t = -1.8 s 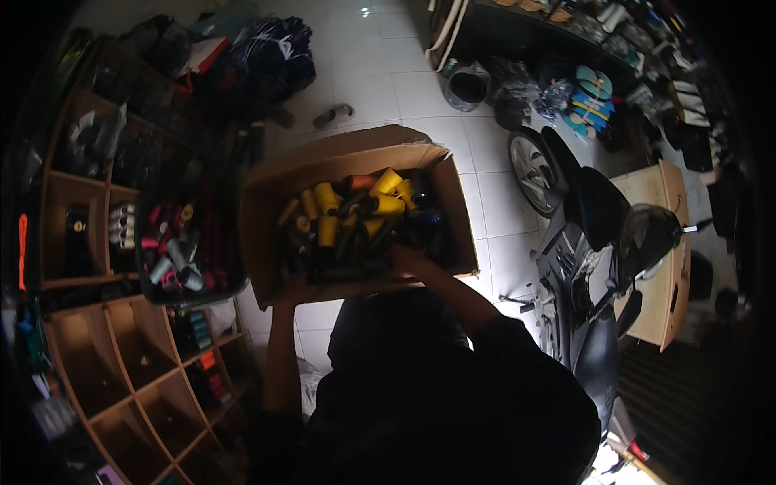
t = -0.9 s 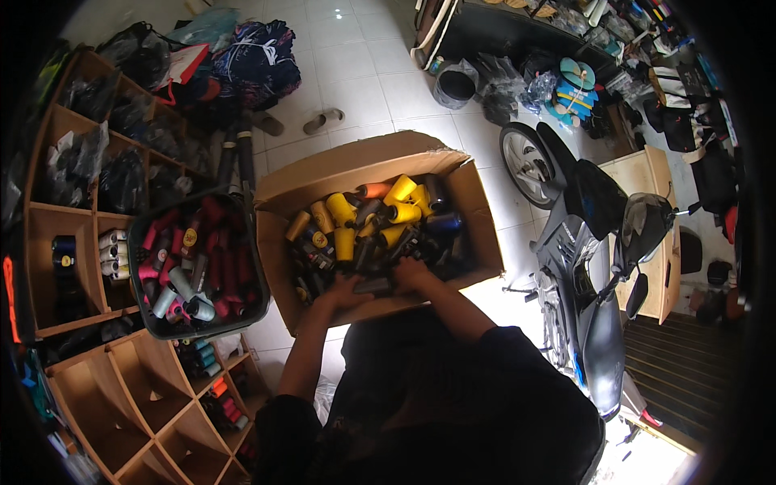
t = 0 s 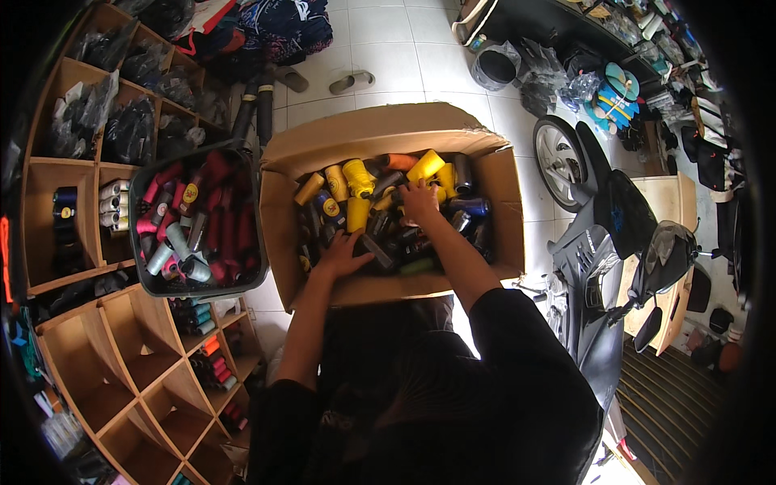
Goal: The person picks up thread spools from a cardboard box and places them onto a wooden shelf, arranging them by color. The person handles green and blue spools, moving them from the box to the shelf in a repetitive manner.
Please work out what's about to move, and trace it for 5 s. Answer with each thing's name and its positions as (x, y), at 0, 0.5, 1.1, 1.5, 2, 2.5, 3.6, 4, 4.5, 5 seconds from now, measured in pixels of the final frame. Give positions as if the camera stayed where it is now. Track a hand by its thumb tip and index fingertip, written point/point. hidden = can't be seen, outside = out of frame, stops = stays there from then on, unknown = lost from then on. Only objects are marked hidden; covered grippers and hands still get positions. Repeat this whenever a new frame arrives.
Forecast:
lime green thread spool: (417, 266) hidden hidden hidden hidden hidden (462, 231) (430, 226) (397, 223) (351, 239)
gray wrapped thread spool: (377, 251) (384, 258) (342, 237) (314, 218) (346, 220) (323, 227) (323, 227) hidden hidden hidden
left hand: (371, 261)/(359, 232) (367, 274)/(368, 244) (342, 249)/(323, 235) (321, 222)/(305, 224) (336, 231)/(321, 215) (373, 271)/(375, 237) (382, 291)/(382, 282) (320, 263)/(332, 223) (329, 215)/(309, 204) (360, 228)/(355, 226)
right hand: (403, 225)/(404, 189) (407, 245)/(401, 225) (374, 257)/(364, 232) (378, 259)/(373, 231) (442, 252)/(452, 233) (409, 267)/(405, 262) (451, 215)/(456, 219) (425, 215)/(432, 212) (398, 207)/(385, 207) (381, 231)/(370, 225)

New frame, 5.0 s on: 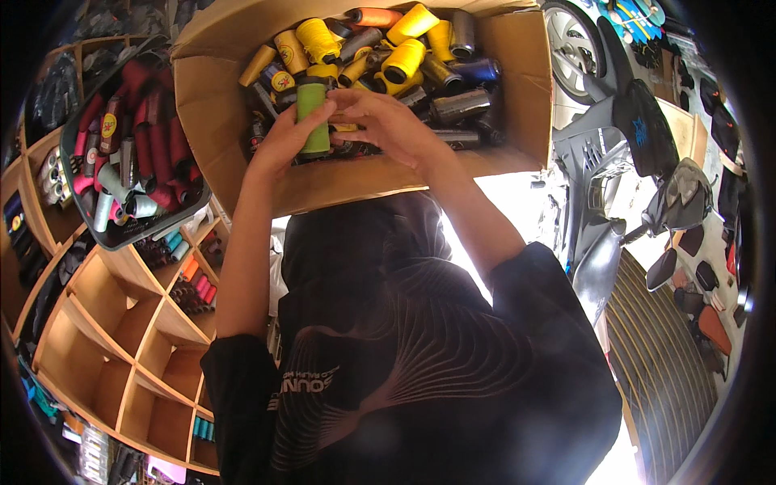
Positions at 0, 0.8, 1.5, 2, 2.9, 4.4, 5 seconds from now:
lime green thread spool: (313, 118) (374, 68) (366, 112) (367, 133) (339, 147) (374, 187) (363, 188)
dark blue wrapped thread spool: (474, 70) (474, 70) (474, 70) (474, 70) (474, 70) (474, 70) (335, 92)
left hand: (324, 101)/(320, 100) (388, 86)/(373, 64) (363, 131)/(355, 97) (368, 150)/(366, 123) (338, 165)/(335, 133) (372, 206)/(361, 182) (372, 214)/(356, 190)
right hand: (355, 102)/(339, 96) (349, 147)/(365, 107) (400, 45)/(393, 30) (435, 68)/(436, 36) (430, 133)/(447, 110) (425, 122)/(410, 114) (362, 98)/(350, 82)

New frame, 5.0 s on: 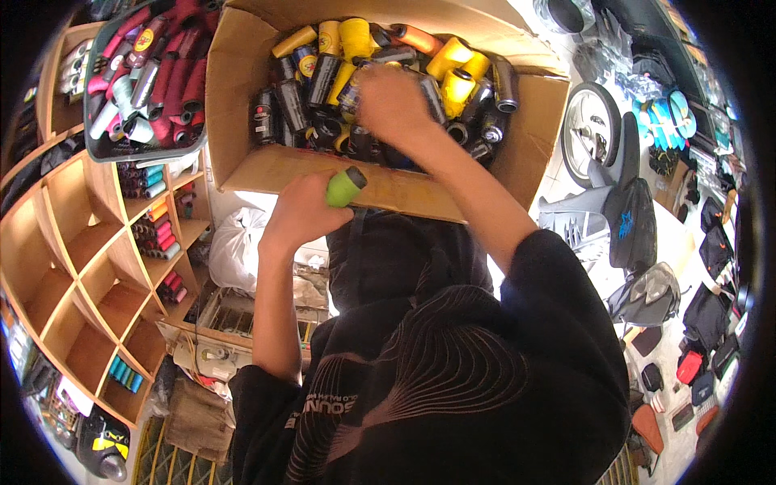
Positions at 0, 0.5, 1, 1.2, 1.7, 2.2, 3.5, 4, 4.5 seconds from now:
lime green thread spool: (344, 188) (359, 194) (390, 161) (376, 131) (329, 106) (343, 118) (266, 161) stops
turquoise thread spool: hidden hidden (434, 147) (430, 147) (432, 148) (448, 145) hidden (421, 159) (421, 159)
dark blue wrapped thread spool: (353, 92) (415, 56) (427, 51) stops
left hand: (343, 214)/(337, 188) (343, 214)/(344, 193) (375, 168)/(379, 150) (378, 146)/(367, 122) (352, 110)/(329, 106) (365, 109)/(358, 106) (246, 145)/(256, 140) (249, 147)/(257, 137) (251, 151)/(258, 141)
right hand: (374, 107)/(370, 89) (423, 84)/(431, 60) (463, 163)/(461, 152) (440, 155)/(437, 149) (441, 153)/(438, 145) (472, 149)/(476, 140) (311, 117)/(281, 99) (369, 116)/(369, 114) (304, 110)/(296, 92)

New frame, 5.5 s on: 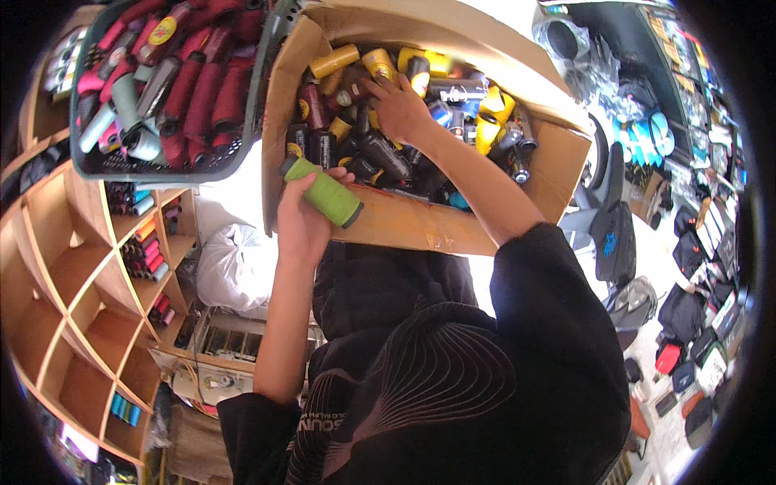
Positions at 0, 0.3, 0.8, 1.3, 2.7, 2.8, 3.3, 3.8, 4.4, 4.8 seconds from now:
lime green thread spool: (323, 193) (328, 208) (233, 333) (194, 381) (111, 390) (112, 389) (128, 407) stops
left hand: (309, 175)/(320, 167) (286, 202)/(322, 173) (225, 337)/(214, 319) (203, 392)/(200, 379) (132, 391)/(130, 392) (132, 391)/(130, 393) (124, 402)/(130, 407) (125, 401)/(132, 409) (125, 399)/(132, 409) (126, 394)/(133, 409)
right hand: (383, 118)/(367, 95) (396, 134)/(388, 115) (259, 324)/(228, 303) (205, 388)/(192, 376) (123, 388)/(107, 385) (123, 387)/(109, 384) (125, 387)/(119, 387) (100, 373)/(95, 367) (99, 372)/(95, 363) (95, 365)/(92, 357)

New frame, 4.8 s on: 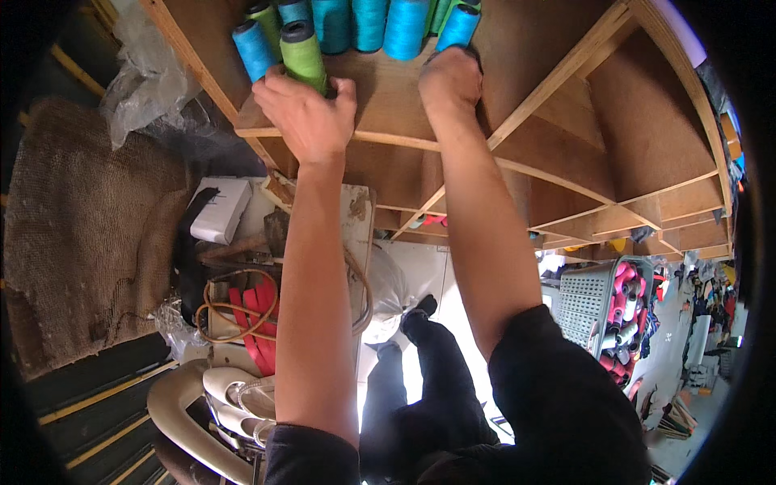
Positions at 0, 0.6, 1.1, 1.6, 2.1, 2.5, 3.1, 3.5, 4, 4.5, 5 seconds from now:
lime green thread spool: (303, 58) (306, 55) (303, 55) (308, 55) (302, 56) (300, 56) (291, 61) (285, 62) (281, 63) (282, 61) (276, 56)
thick turquoise thread spool with label: (406, 27) (406, 25) (417, 21) (433, 25) stops
teal thread spool: (370, 22) (370, 22) (370, 22) (370, 22) (389, 16) (389, 39) stops
teal thread spool: (332, 23) (332, 23) (332, 23) (332, 23) (332, 23) (333, 21) (362, 10) (357, 32) stops
dusty blue thread spool: (293, 11) (293, 11) (293, 11) (293, 11) (293, 11) (293, 11) (293, 11) (293, 11) (324, 39) stops
left hand: (338, 79)/(282, 65) (334, 82)/(282, 62) (333, 81)/(281, 63) (333, 83)/(281, 63) (332, 82)/(280, 63) (331, 83)/(279, 63) (323, 85)/(268, 73) (317, 85)/(264, 77) (316, 85)/(259, 82) (314, 84)/(258, 80) (303, 85)/(259, 74)
right hand: (438, 56)/(447, 62) (405, 54)/(428, 56) (394, 49)/(418, 57) (398, 53)/(424, 63) (368, 40)/(392, 49) (341, 55)/(367, 57) (346, 55)/(357, 51) (299, 40)/(311, 36) (318, 31)/(329, 18) (324, 6)/(328, 8) outside

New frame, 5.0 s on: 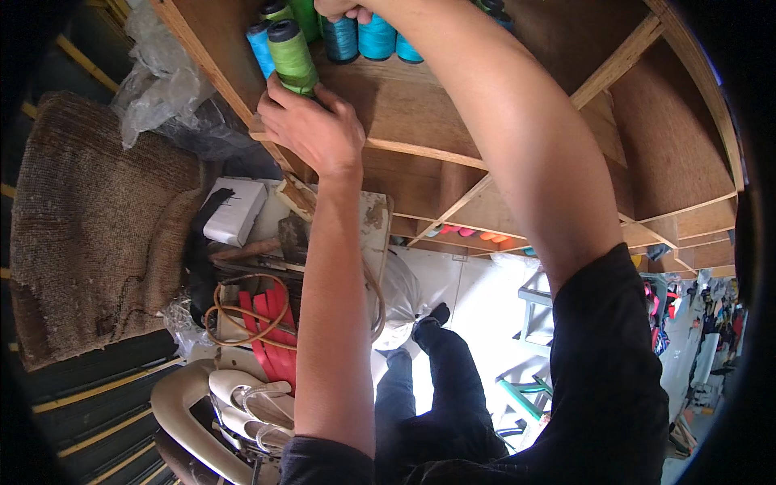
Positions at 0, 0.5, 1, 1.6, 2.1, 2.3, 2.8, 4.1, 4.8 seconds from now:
lime green thread spool: (292, 58) (315, 31) (309, 32) (303, 24) (307, 30) (309, 32) (313, 32) (302, 37) (302, 37)
slim sky blue thread spool: (491, 41) (491, 41) (491, 41) (491, 41) (491, 41) (491, 41) (491, 41) hidden (493, 15)
left hand: (319, 89)/(274, 76) (335, 90)/(298, 75) (337, 94)/(313, 66) (342, 91)/(307, 49) (341, 90)/(311, 55) (342, 90)/(314, 58) (341, 88)/(320, 62) (340, 90)/(301, 73) (346, 87)/(309, 72)
right hand: outside (321, 4)/outside (302, 6)/outside (339, 8)/outside (334, 13)/outside (307, 26)/outside (289, 39)/outside (330, 28)/(332, 15) (480, 32)/(496, 11)

